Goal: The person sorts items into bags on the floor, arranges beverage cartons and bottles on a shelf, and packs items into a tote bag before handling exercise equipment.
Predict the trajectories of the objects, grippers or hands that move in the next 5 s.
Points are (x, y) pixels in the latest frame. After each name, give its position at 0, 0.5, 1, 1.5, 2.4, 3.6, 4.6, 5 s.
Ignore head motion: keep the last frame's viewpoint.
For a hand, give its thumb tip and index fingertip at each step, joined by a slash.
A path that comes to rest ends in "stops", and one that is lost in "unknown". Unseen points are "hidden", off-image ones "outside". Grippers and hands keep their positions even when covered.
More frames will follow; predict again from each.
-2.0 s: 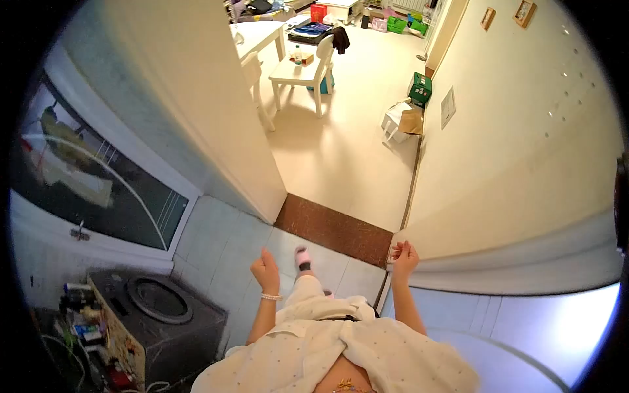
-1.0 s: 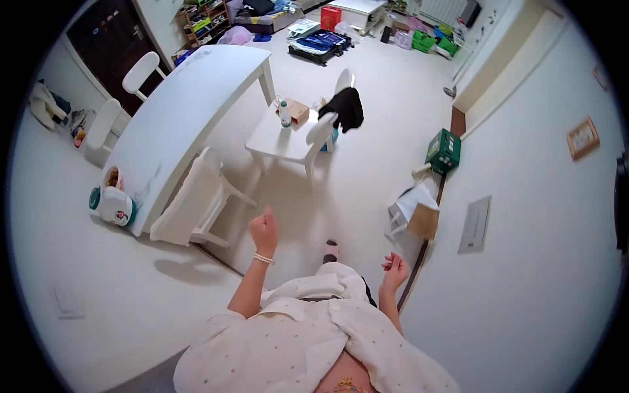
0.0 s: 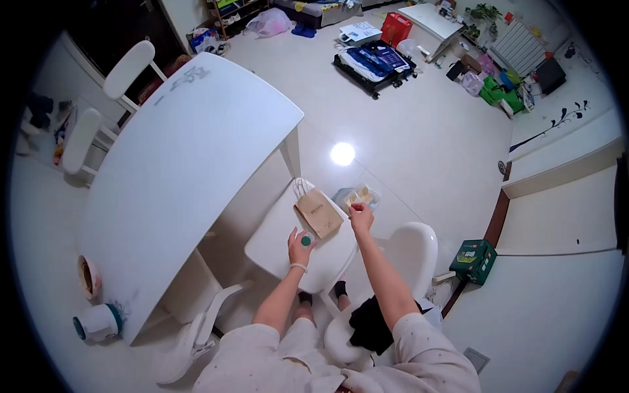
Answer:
clear plastic bottle with green cap: (306, 243) (298, 276) (283, 298) (331, 361) (490, 240) (509, 73) (510, 43) (508, 42)
small brown paper bag: (318, 212) (315, 216) (301, 224) (380, 293) (506, 220) (519, 81) (513, 42) (508, 36)
left hand: (314, 241)/(305, 229) (297, 266)/(294, 266) (283, 284)/(279, 288) (357, 341)/(357, 339) (504, 236)/(509, 231) (517, 83)/(517, 81) (512, 45)/(511, 44) (511, 42)/(509, 41)
right hand: (350, 205)/(352, 204) (326, 218)/(331, 215) (319, 213)/(319, 212) (395, 250)/(394, 245) (495, 222)/(495, 220) (518, 94)/(516, 90) (509, 52)/(512, 51) (503, 43)/(504, 42)

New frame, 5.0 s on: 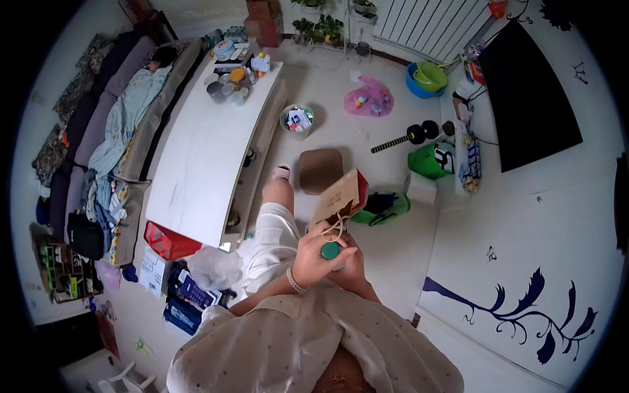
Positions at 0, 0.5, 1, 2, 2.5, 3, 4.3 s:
clear plastic bottle with green cap: (332, 256) (320, 97) (358, 69) (373, 103) (372, 104) hidden hidden
small brown paper bag: (339, 199) (286, 75) (264, 57) (289, 86) (288, 100) (293, 95) (291, 102)
left hand: (348, 250)/(341, 245) (281, 89)/(282, 81) (259, 62)/(260, 58) (284, 92)/(286, 90) (281, 104)/(281, 102) (287, 98)/(286, 97) (283, 99)/(281, 98)
right hand: (318, 262)/(329, 233) (315, 101)/(332, 88) (356, 68)/(377, 65) (367, 100)/(380, 98) (366, 101)/(369, 105) (359, 108)/(361, 107) (363, 149)/(369, 150)

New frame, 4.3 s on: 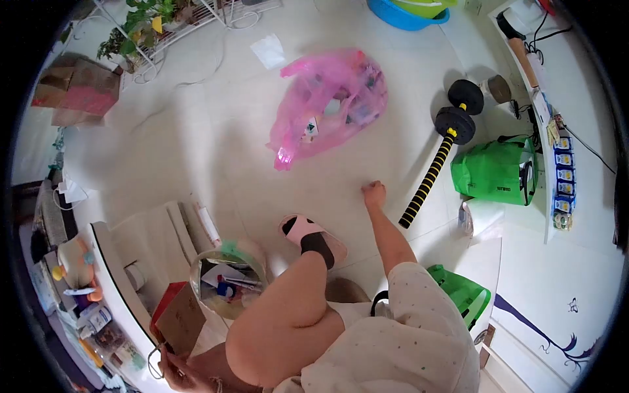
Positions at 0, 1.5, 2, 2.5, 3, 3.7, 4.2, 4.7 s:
small brown paper bag: (179, 318) (183, 381) outside outside outside hidden hidden hidden
left hand: (167, 357)/(161, 346) outside/(196, 390) outside outside outside (250, 379)/(250, 379) (245, 374)/(246, 377) (260, 374)/(270, 385)
right hand: (362, 188)/(372, 182) (200, 288)/(189, 281) (218, 376)/(210, 382) outside outside outside outside outside

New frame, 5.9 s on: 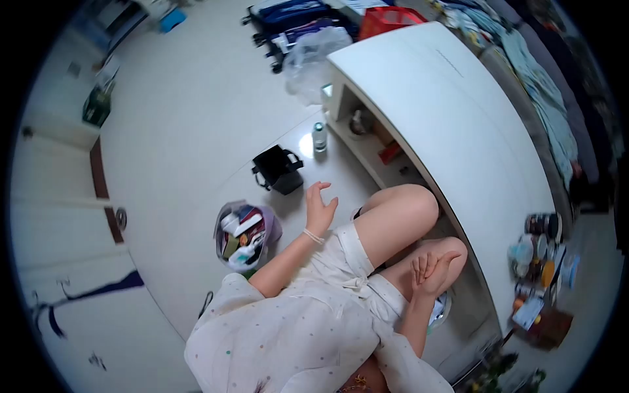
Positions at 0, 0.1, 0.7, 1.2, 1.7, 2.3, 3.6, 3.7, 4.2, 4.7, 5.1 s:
small black bag with handles: (278, 169) (278, 169) (277, 169) (311, 200) (310, 198) (329, 181) (324, 177) stops
lilac bag full of toiletries: (247, 236) (247, 236) (247, 236) (247, 236) (247, 236) (247, 236) (254, 225) (264, 217) (276, 207) stops
left hand: (334, 198)/(326, 184) (321, 206)/(312, 193) (284, 188)/(286, 185) (298, 218)/(298, 212) (291, 195)/(291, 192) (309, 176)/(309, 174) (286, 194)/(285, 199) (292, 189)/(294, 193) (308, 198)/(307, 195) (283, 235)/(281, 235) (237, 291)/(217, 293)
right hand: (456, 250)/(431, 270) (457, 234)/(427, 260) (406, 204)/(387, 228) (340, 186)/(338, 200) (326, 189)/(328, 184) (351, 172)/(351, 170) (340, 174)/(356, 166) (343, 173)/(358, 166) (345, 169)/(356, 168) (340, 162)/(347, 160) (346, 161)/(349, 160)

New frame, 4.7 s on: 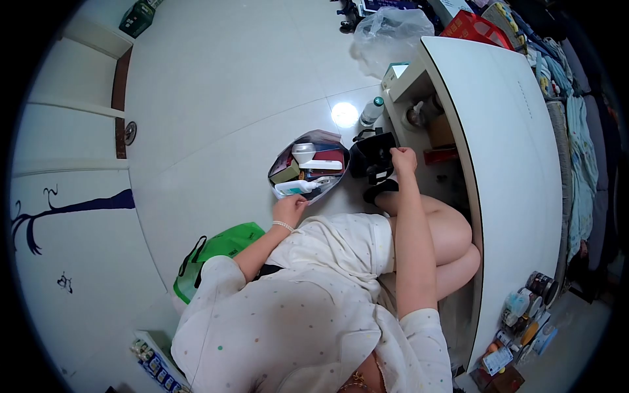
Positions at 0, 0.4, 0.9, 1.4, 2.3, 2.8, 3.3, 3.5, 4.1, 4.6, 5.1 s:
green tote bag with black handles: (214, 257) (214, 257) (215, 268) (215, 269) (213, 266) (211, 264) (217, 247) (193, 236) (570, 93) outside outside
left hand: (306, 200)/(303, 199) (235, 245)/(214, 242) (235, 243)/(234, 250) (236, 273)/(226, 256) (209, 253)/(199, 248) (210, 267)/(198, 260) (196, 247)/(194, 248) (160, 226)/(159, 223) unknown
right hand: (391, 147)/(397, 148) (395, 148)/(398, 148) (391, 146)/(394, 148) (408, 148)/(411, 150) (264, 176)/(256, 172) (305, 165)/(300, 163) (338, 169)/(332, 165) (377, 202)/(374, 195) (426, 365)/(433, 362) outside (278, 365)/(271, 368)

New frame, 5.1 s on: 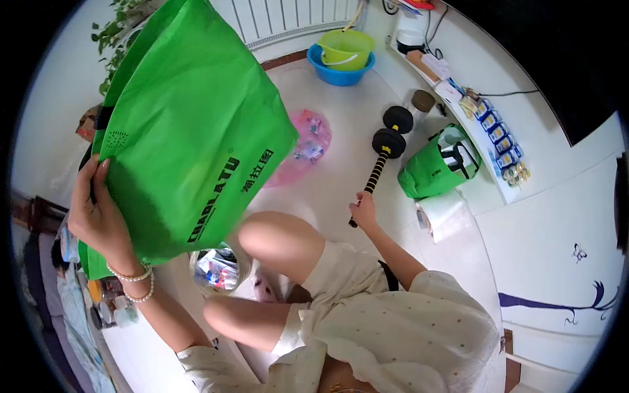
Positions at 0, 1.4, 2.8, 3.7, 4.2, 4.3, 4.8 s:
green tote bag with black handles: (189, 138) (312, 50) (376, 57) (396, 87) stops
black and yellow dumbbell bar: (385, 152) (397, 150) (407, 66) stops
clear jar with gold lid: (422, 103) (422, 103) (416, 103) (400, 123) stops
left hand: (98, 165)/(94, 155) (281, 41)/(285, 37) (367, 45)/(370, 43) (390, 76)/(394, 77) (402, 72)/(404, 72) (403, 72)/(405, 72) (412, 84)/(413, 84)
right hand: (352, 203)/(360, 193) (391, 191)/(399, 192) (409, 103)/(431, 105) (390, 131)/(415, 121) stops

